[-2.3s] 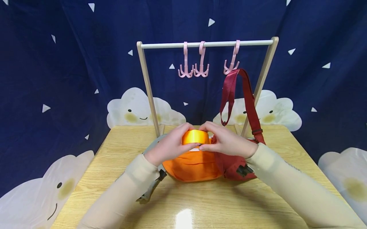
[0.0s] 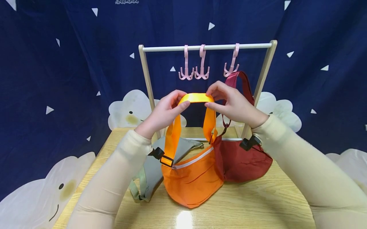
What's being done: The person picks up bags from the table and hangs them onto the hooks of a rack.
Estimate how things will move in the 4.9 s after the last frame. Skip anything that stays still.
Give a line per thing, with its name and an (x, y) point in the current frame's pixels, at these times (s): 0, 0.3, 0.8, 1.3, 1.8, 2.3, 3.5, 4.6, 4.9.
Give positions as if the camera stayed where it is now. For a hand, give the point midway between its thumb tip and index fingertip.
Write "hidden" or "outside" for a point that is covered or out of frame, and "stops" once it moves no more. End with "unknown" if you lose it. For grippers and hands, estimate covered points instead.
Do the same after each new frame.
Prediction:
orange waist bag: (192, 176) (191, 174) (189, 171) (186, 165) stops
left hand: (191, 101) (191, 96) (192, 89) (193, 84) (196, 79) (199, 78) (199, 79) (199, 84) (200, 86)
right hand: (208, 100) (209, 96) (211, 89) (214, 82) (215, 75) (216, 72) (214, 72) (212, 77) (212, 78)

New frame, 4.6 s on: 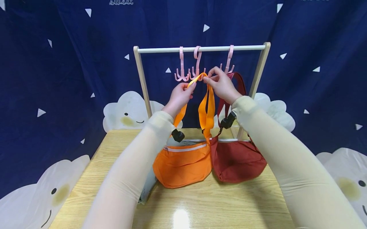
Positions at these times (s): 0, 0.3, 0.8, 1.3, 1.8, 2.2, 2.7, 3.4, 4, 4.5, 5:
left hand: (195, 85) (195, 87) (192, 93) (186, 92) (181, 97) (180, 105) (177, 119) (175, 134) (185, 149) (185, 157) (177, 164)
right hand: (208, 78) (207, 79) (208, 85) (208, 89) (208, 92) (207, 99) (210, 118) (215, 137) (211, 152) (202, 161) (194, 165)

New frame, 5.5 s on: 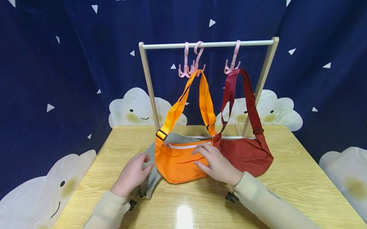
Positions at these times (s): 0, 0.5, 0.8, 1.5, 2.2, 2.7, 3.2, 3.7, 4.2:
grey-green waist bag: (152, 162) (152, 162) (152, 162) (151, 162) (151, 162) (151, 160) (150, 156) (150, 152) (151, 149)
left hand: (153, 163) (142, 168) (142, 171) (142, 171) (140, 170) (139, 169) (135, 160) (133, 150) (136, 148)

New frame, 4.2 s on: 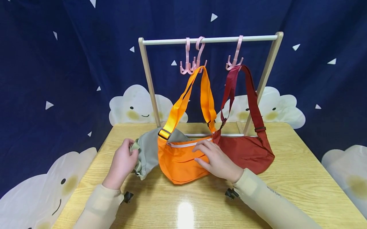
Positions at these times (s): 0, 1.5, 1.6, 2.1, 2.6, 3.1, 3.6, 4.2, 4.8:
grey-green waist bag: (151, 148) (157, 137) (157, 137) (155, 149) (158, 144) (160, 141) (161, 140) (162, 136) (165, 133)
left hand: (136, 146) (145, 131) (145, 131) (146, 145) (149, 143) (156, 134) (160, 129) (162, 124) (160, 119)
right hand: (196, 156) (175, 143) (172, 141) (173, 150) (169, 146) (161, 132) (160, 123) (162, 120) (166, 116)

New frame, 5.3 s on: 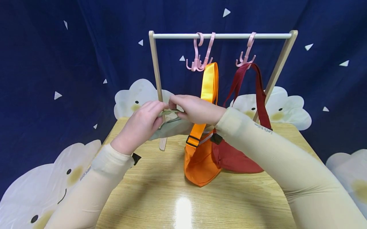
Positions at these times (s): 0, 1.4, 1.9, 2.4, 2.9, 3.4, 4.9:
grey-green waist bag: (174, 128) (180, 143) (181, 141) (181, 133) (180, 129) (159, 143) (165, 147)
left hand: (166, 112) (167, 115) (162, 110) (157, 100) (145, 89) (142, 89) (157, 91)
right hand: (175, 112) (176, 111) (179, 109) (186, 102) (194, 92) (196, 85) (192, 87)

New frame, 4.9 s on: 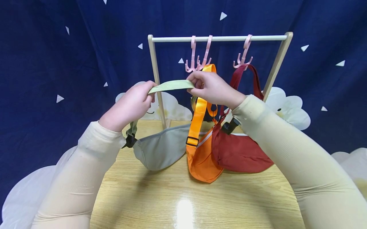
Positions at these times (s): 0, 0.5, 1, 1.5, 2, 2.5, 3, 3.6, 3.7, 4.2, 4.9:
grey-green waist bag: (164, 148) (164, 149) (163, 149) (164, 148) (165, 145) (166, 143) (168, 140) (170, 137) (170, 136) (175, 133) (177, 131)
left hand: (156, 93) (161, 97) (160, 100) (161, 97) (160, 93) (161, 92) (161, 88) (163, 79) (164, 77) (171, 73) (176, 72)
right hand: (190, 89) (190, 92) (190, 92) (192, 91) (193, 88) (195, 84) (194, 79) (195, 69) (195, 67) (202, 61) (205, 60)

